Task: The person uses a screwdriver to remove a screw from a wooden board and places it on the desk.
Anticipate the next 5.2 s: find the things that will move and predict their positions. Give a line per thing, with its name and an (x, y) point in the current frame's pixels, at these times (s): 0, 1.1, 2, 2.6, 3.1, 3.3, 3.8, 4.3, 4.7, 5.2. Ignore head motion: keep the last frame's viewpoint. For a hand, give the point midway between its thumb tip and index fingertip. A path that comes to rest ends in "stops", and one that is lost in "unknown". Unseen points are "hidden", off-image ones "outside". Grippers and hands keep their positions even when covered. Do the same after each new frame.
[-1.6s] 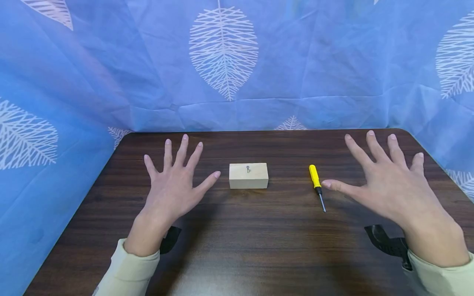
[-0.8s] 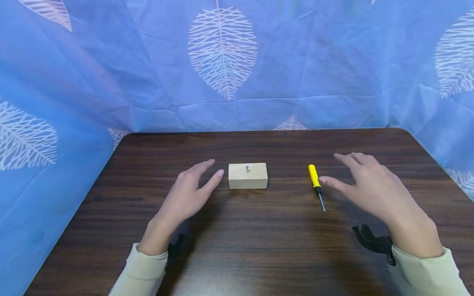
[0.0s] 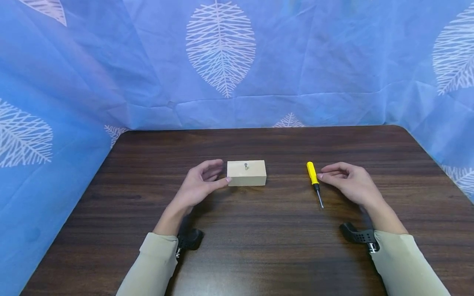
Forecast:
yellow-handled screwdriver: (315, 182) (314, 183) (314, 184) (314, 172) (305, 156) (296, 151) (277, 144) (270, 141) (266, 137) (257, 134)
right hand: (326, 173) (318, 177) (318, 181) (319, 167) (310, 154) (301, 149) (283, 143) (276, 139) (271, 137) (263, 134)

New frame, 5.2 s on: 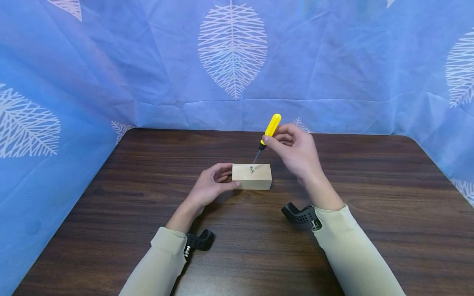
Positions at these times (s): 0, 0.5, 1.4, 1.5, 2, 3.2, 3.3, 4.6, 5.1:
yellow-handled screwdriver: (267, 136) (263, 139) (255, 139) (255, 140) stops
right hand: (272, 137) (268, 141) (258, 140) (258, 141) (255, 147) (255, 147) (252, 148) (250, 146) (253, 144)

